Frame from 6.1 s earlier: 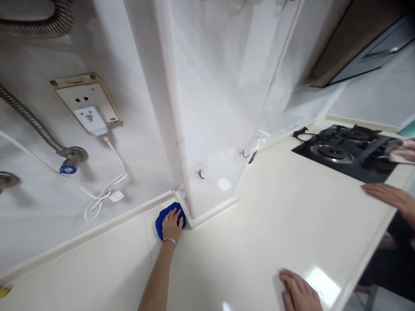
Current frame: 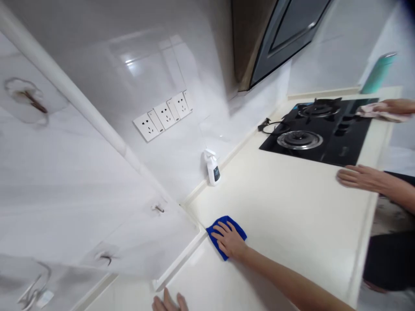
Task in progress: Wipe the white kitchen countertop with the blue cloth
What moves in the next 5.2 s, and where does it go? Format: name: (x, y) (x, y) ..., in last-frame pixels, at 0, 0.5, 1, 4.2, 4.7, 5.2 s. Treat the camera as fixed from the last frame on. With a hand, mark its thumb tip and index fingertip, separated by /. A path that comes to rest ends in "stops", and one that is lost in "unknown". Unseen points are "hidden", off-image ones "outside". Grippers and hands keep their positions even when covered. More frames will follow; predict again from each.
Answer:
blue cloth: (226, 237) outside (327, 273) outside outside outside
right hand: (218, 243)/(210, 235) outside (316, 275)/(298, 255) outside outside/(286, 307) outside

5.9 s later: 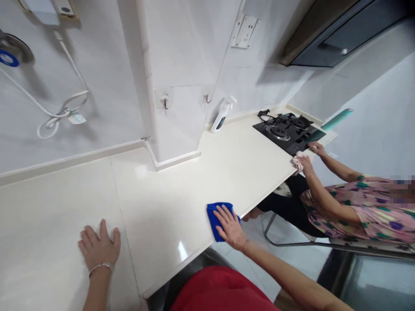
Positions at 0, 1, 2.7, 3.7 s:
blue cloth: (222, 221) (218, 222) (161, 223) (181, 174)
left hand: (115, 231)/(103, 222) (117, 231)/(104, 222) (166, 223)/(157, 211) (183, 172)/(179, 166)

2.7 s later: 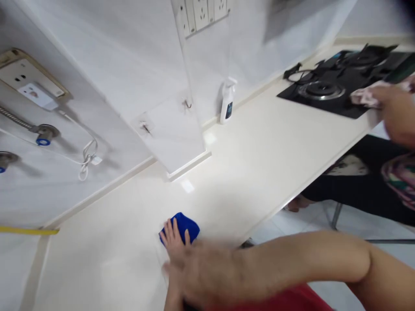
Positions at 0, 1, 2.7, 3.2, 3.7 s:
blue cloth: (180, 231) (193, 179) (156, 166) (157, 180) (182, 198)
left hand: (184, 230)/(175, 219) (193, 177)/(189, 171) (154, 163)/(153, 161) (162, 178)/(160, 172) (185, 198)/(184, 189)

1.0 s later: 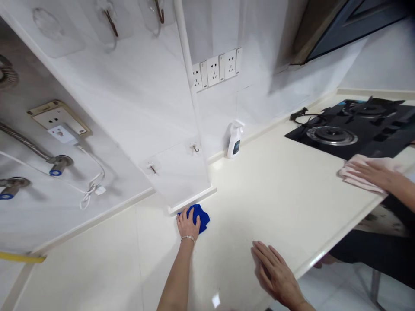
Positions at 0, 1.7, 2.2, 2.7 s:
blue cloth: (196, 219) (159, 196) (159, 213) (182, 242)
left hand: (197, 217)/(193, 209) (158, 193)/(158, 191) (163, 212)/(163, 205) (186, 242)/(186, 230)

